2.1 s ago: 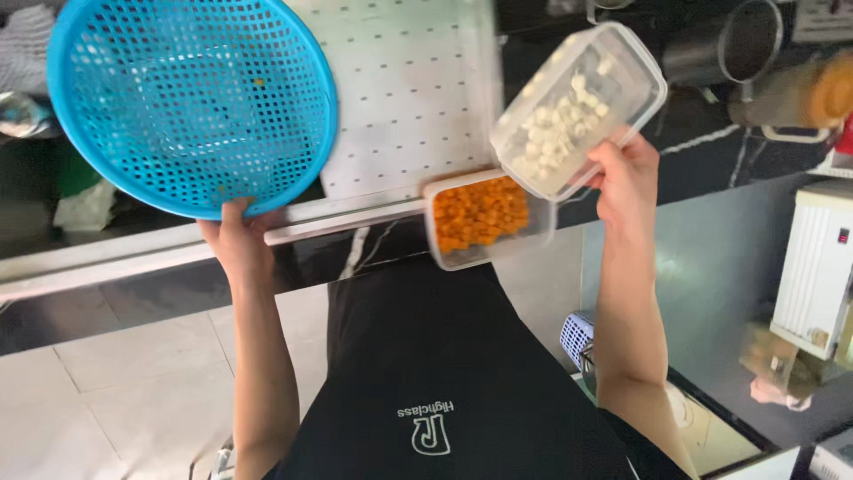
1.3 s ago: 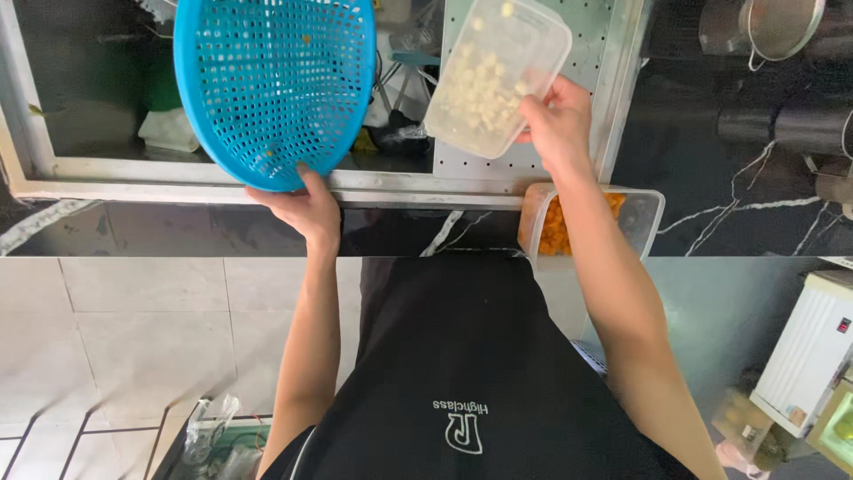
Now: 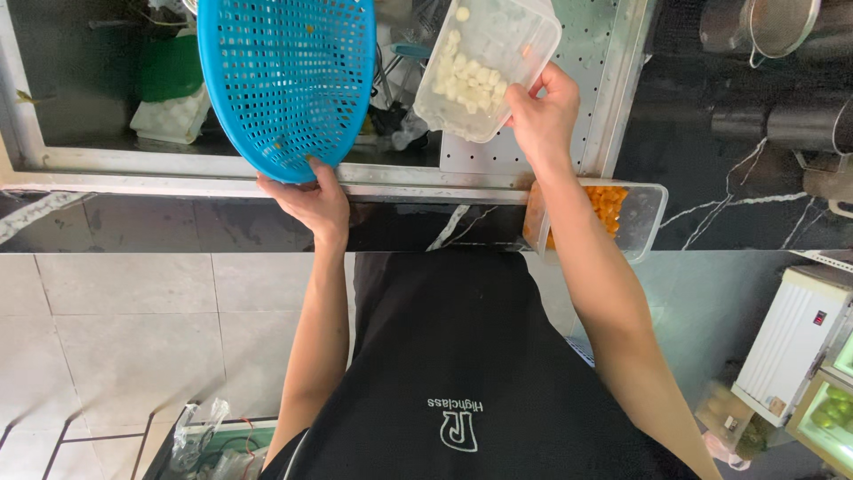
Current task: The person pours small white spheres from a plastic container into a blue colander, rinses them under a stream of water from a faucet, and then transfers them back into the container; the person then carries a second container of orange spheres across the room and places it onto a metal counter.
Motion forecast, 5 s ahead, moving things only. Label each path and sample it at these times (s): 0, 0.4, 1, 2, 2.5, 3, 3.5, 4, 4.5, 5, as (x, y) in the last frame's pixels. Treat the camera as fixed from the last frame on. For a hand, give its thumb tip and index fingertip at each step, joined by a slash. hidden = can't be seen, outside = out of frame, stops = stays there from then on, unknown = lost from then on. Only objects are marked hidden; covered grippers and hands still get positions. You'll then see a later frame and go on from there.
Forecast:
blue plastic colander: (287, 59) (287, 58) (290, 57) (294, 57) (295, 56) (297, 55) (297, 55) (298, 55) (301, 57) (315, 59)
clear plastic container: (488, 61) (491, 62) (490, 61) (495, 58) (498, 59) (502, 57) (502, 55) (506, 53) (504, 57) (499, 48)
bunch of small white spheres: (469, 80) (470, 81) (465, 84) (472, 82) (477, 78) (481, 74) (480, 69) (481, 66) (465, 83) (467, 63)
right hand: (519, 103)/(538, 113) (522, 104)/(542, 114) (518, 103)/(536, 112) (525, 99)/(539, 110) (531, 96)/(543, 112) (534, 95)/(528, 98) (533, 90)/(527, 65) (536, 89)/(542, 47) (525, 91)/(535, 103) (511, 87)/(533, 105)

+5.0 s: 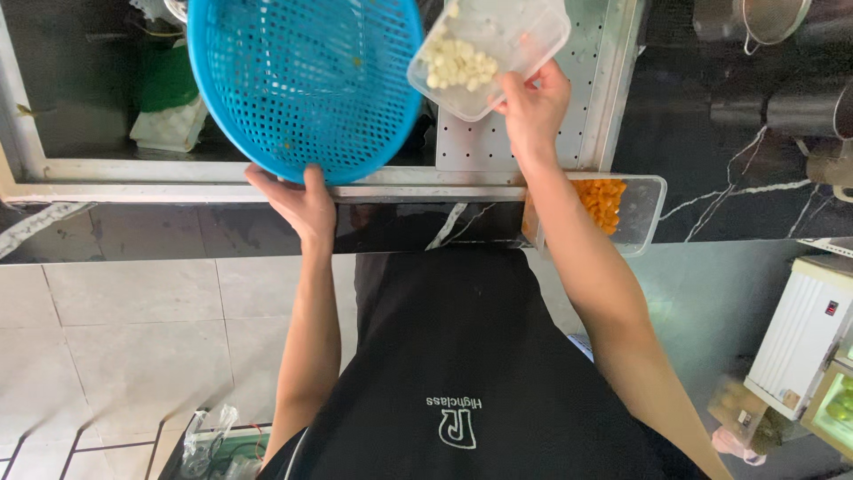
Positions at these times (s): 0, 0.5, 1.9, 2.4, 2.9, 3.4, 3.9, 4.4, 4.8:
blue plastic colander: (307, 64) (352, 89) (332, 79) (340, 72) (353, 30) stops
clear plastic container: (489, 47) (414, 41) (569, 47) stops
bunch of small white spheres: (457, 63) hidden (381, 93) (386, 82) (403, 36) (390, 38) stops
left hand: (310, 178)/(281, 175) (325, 184)/(309, 167) (323, 178)/(292, 137) (336, 172)/(306, 141) (363, 145)/(326, 115) (361, 141)/(311, 111) (363, 139)/(306, 106) stops
right hand: (503, 85)/(525, 102) (457, 60)/(452, 37) (445, 76)/(439, 66) unknown

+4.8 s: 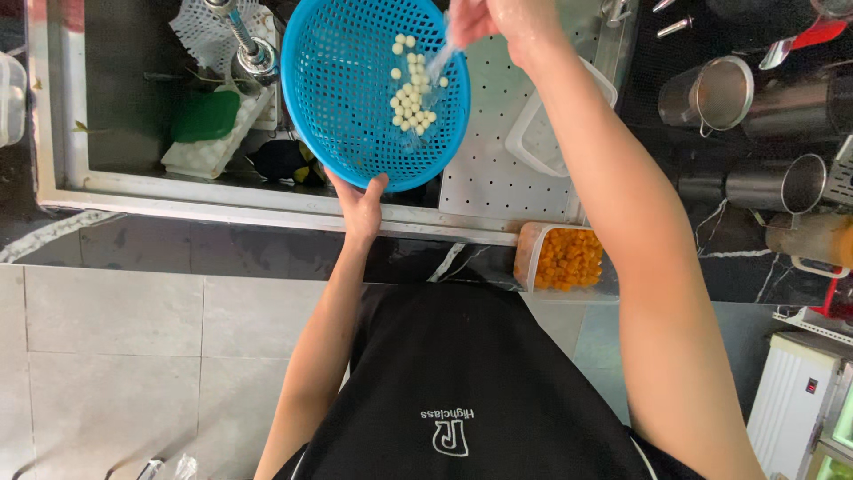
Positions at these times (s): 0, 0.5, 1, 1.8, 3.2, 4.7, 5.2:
right hand: outside/(452, 14) outside/(473, 52) (494, 8)/(477, 62) (506, 13)/(488, 63) (505, 30)/(487, 68) stops

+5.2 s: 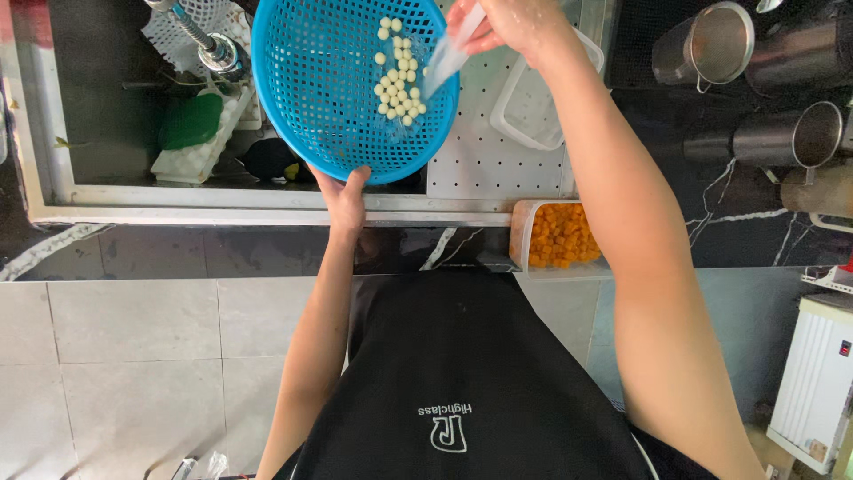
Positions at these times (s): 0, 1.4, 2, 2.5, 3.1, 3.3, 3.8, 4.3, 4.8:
blue plastic colander: (356, 73) (361, 75) (364, 52) (367, 46) (362, 46) (362, 46) (368, 46) (376, 24) (394, 22)
bunch of small white spheres: (399, 81) (404, 80) (408, 48) (409, 34) (405, 36) (406, 36) (412, 37) (418, 17) (424, 17)
left hand: (365, 174)/(315, 139) (365, 173)/(314, 136) (379, 154)/(354, 130) (392, 153)/(363, 121) (389, 153)/(361, 121) (388, 152)/(359, 120) (393, 153)/(361, 118) (406, 131)/(381, 98) (416, 130)/(392, 95)
right hand: outside/(454, 35) outside/(442, 37) outside/(441, 37) outside/(437, 35) outside/(440, 36) (458, 3)/(440, 34) (455, 1)/(438, 36) (451, 8)/(437, 34) outside/(433, 30)

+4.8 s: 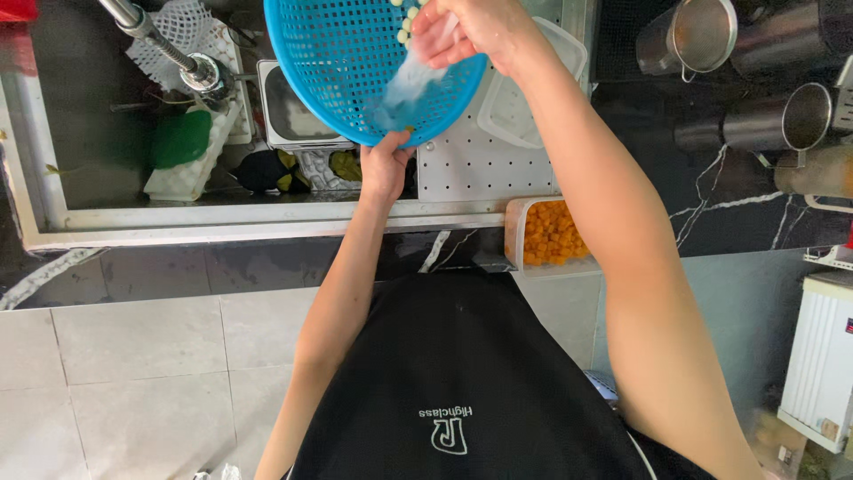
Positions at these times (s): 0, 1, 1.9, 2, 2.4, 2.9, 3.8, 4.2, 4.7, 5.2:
blue plastic colander: (378, 29) (360, 25) (372, 25) (366, 24) (340, 29) (327, 24) (368, 7) (380, 9) stops
bunch of small white spheres: (408, 23) (401, 17) (409, 16) (407, 19) (393, 24) (387, 17) (414, 1) hidden hidden hidden
left hand: (407, 135)/(381, 102) (394, 129)/(373, 94) (403, 133)/(382, 97) (397, 135)/(373, 98) (378, 142)/(346, 105) (370, 138)/(341, 97) (404, 114)/(387, 77) (410, 114)/(394, 79) stops

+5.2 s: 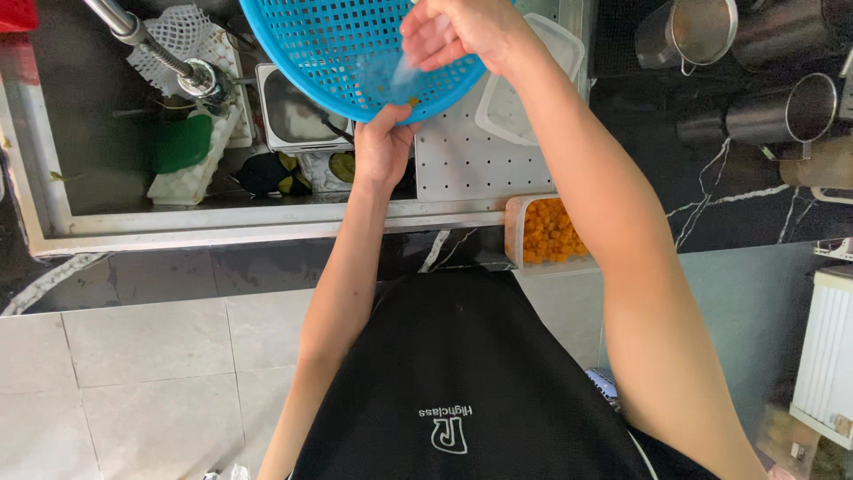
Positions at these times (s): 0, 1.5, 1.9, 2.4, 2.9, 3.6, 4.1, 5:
blue plastic colander: (373, 9) (416, 13) (415, 13) (410, 14) (377, 14) (379, 40) (386, 44) (396, 54)
bunch of small white spheres: hidden hidden hidden hidden (417, 2) (430, 45) (435, 52) (433, 58)
left hand: (408, 112)/(392, 76) (428, 123)/(414, 85) (428, 126)/(418, 89) (425, 127)/(417, 96) (400, 118)/(397, 89) (376, 129)/(392, 123) (379, 134)/(395, 127) (399, 145)/(395, 128)
right hand: (418, 11)/(405, 40) (418, 12)/(401, 35) (422, 15)/(399, 28) (418, 7)/(406, 44) (411, 32)/(403, 55) (413, 164)/(392, 160) (400, 156)/(399, 160) (504, 441)/(568, 406)

